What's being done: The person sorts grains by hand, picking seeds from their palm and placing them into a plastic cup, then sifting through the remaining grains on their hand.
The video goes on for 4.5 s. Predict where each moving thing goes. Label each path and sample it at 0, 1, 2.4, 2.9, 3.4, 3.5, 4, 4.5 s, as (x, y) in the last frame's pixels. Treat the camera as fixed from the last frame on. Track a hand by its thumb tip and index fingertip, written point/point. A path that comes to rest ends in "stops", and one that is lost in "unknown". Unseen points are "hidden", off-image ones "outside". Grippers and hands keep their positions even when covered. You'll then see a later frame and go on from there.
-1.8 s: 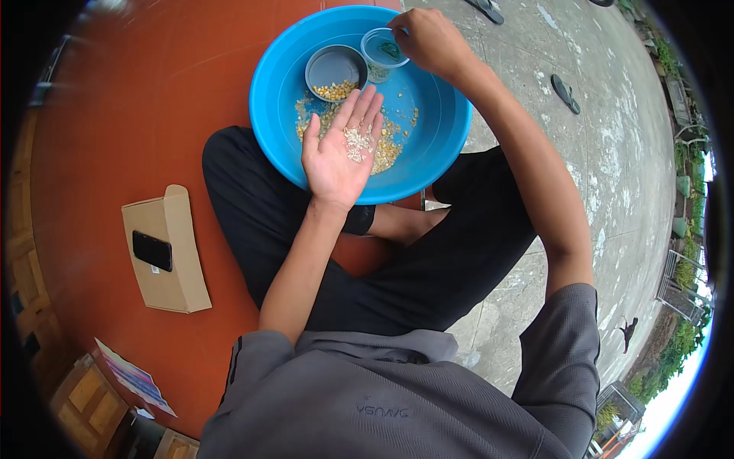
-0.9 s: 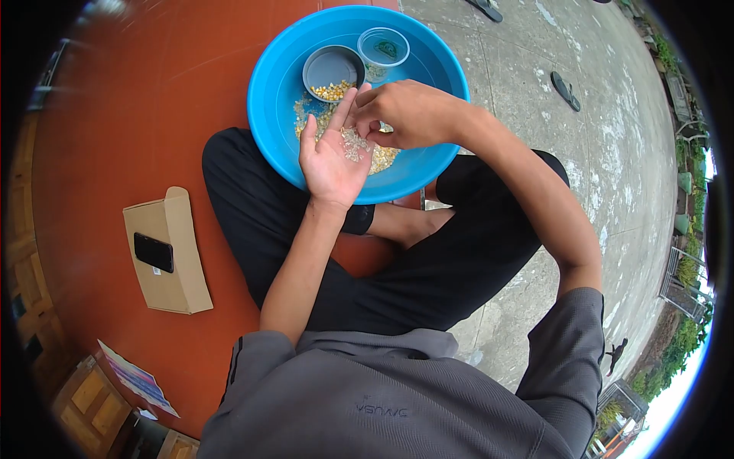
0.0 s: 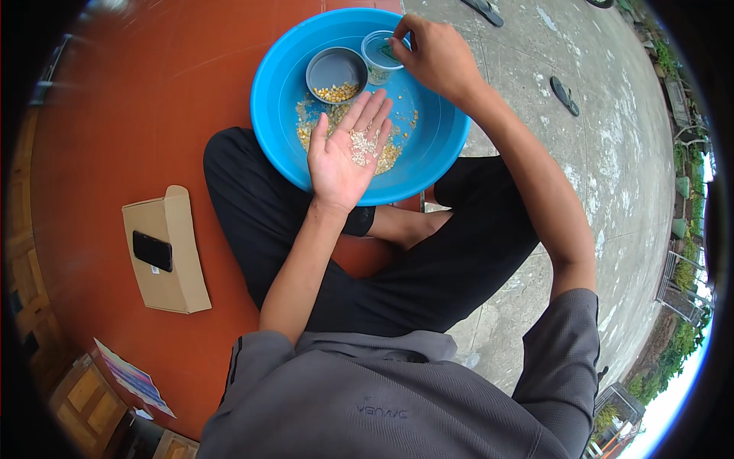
handful of pale grains: (364, 148) (366, 148) (364, 151) (367, 156) (368, 163) (368, 163) (365, 153) (365, 154)
right hand: (397, 44)/(399, 37) (379, 128)/(382, 120) (369, 133)/(361, 127) (363, 137)/(366, 131) (367, 139)/(371, 128) (366, 137)/(370, 127) (370, 137)/(372, 131) (363, 134)/(366, 126)

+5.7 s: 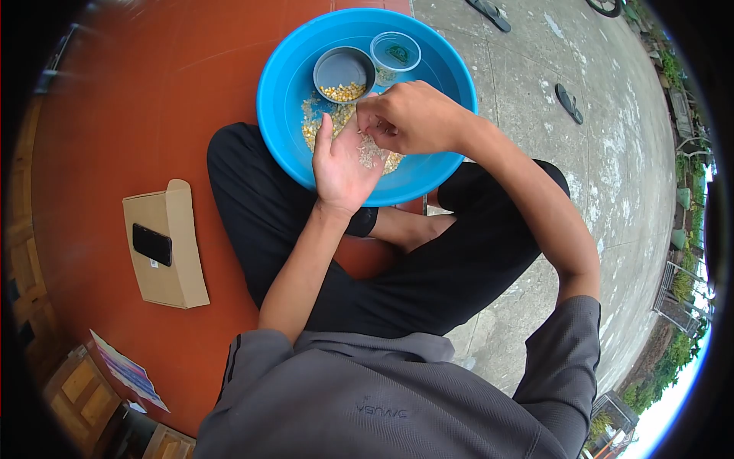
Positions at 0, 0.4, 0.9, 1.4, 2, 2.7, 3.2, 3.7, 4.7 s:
right hand: (381, 132)/(376, 126) (377, 139)/(369, 133) (376, 136)/(369, 129) (411, 47)/(415, 45) (417, 35)/(423, 30) (377, 137)/(365, 136) (372, 141)/(365, 137) (376, 139)/(373, 130) (378, 87)/(372, 82)

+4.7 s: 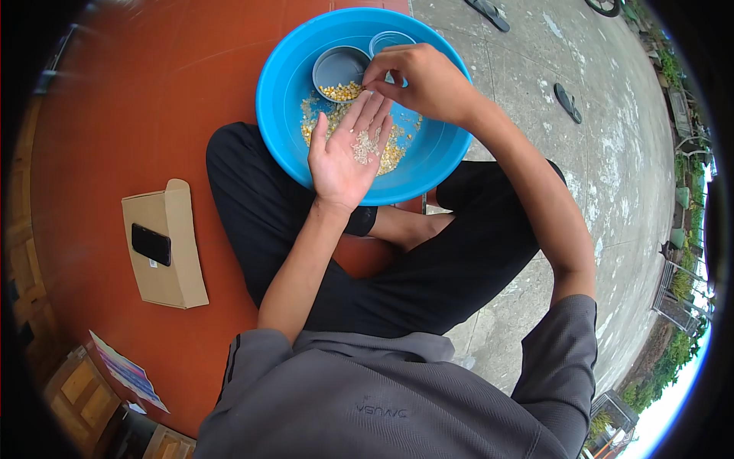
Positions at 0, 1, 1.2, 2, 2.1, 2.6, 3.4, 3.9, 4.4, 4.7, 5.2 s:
left hand: (318, 110)/(369, 92) (316, 115)/(369, 92) (319, 112)/(367, 92) (321, 112)/(367, 96) (321, 113)/(364, 100) (319, 109)/(370, 89) (350, 112)/(386, 103) (341, 115)/(370, 111) (333, 115)/(365, 109) (328, 116)/(358, 108) (331, 115)/(365, 109)
right hand: (377, 85)/(371, 81) (368, 147)/(358, 140) (365, 149)/(356, 140) (366, 146)/(358, 136) (367, 134)/(357, 124) (409, 39)/(407, 32) (395, 63)/(396, 59) (390, 135)/(380, 132) (387, 138)/(377, 137) (386, 139)/(378, 140) (388, 142)/(387, 136)

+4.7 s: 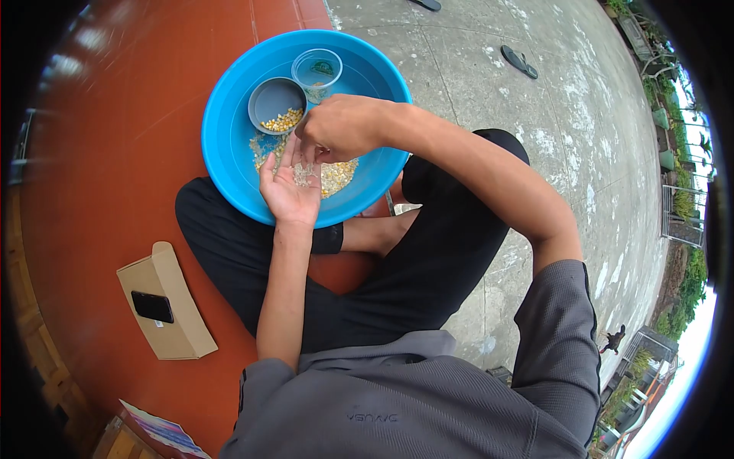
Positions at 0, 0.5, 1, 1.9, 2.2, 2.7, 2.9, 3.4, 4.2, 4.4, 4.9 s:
handful of pale grains: (305, 174) (308, 174) (309, 175) (304, 174) (271, 180) hidden hidden hidden hidden hidden hidden
left hand: (268, 152)/(296, 134) (271, 150)/(302, 134) (275, 148)/(305, 131) (270, 151)/(295, 125) (245, 151)/(272, 127) (271, 172)/(291, 153) (271, 181)/(291, 163) (276, 177)/(288, 152) (336, 187)/(333, 186) (337, 190)/(335, 188) (345, 194)/(334, 195)
right hand: (324, 159)/(318, 161) (327, 161)/(325, 155) (310, 144)/(309, 143) (317, 53)/(331, 53) (295, 100)/(314, 98) (308, 94)/(308, 92) (311, 95)/(307, 94) (306, 96)/(311, 94) (314, 118)/(312, 117) (317, 120)/(315, 120) (315, 140)/(314, 135)

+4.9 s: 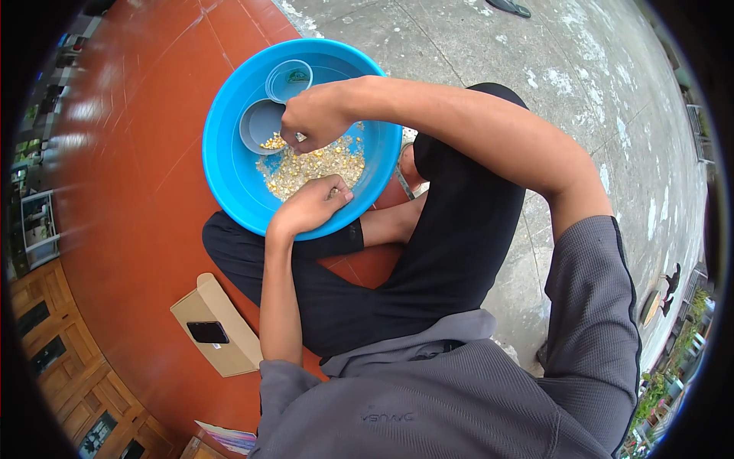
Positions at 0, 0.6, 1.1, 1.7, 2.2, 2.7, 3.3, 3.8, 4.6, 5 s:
left hand: (350, 194)/(341, 197) (295, 155)/(299, 165) (275, 181)/(281, 162) (262, 188)/(280, 162) (259, 189)/(279, 159) (254, 192)/(279, 156) (256, 193)/(279, 158) (258, 191)/(279, 161) stops
right hand: (301, 153)/(302, 147) (298, 154)/(305, 144) (296, 159)/(303, 147) (292, 172)/(284, 172) (296, 172)/(287, 169) (290, 159)/(271, 156) (291, 171)/(282, 169) (293, 173)/(287, 169) (293, 180)/(282, 177) (293, 179)/(285, 173)

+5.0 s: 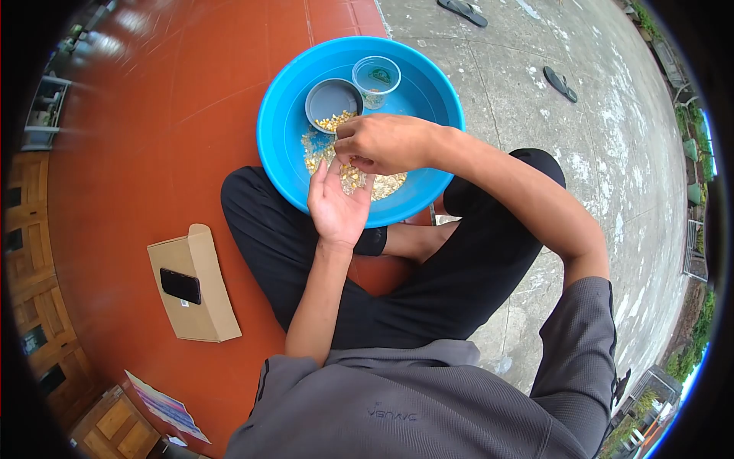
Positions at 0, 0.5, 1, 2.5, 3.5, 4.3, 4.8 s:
right hand: (358, 165)/(352, 156) (355, 143)/(348, 138) (336, 109)/(332, 103) (368, 172)/(363, 163) (351, 98)/(344, 95) (364, 167)/(362, 161) (354, 152)/(353, 146)

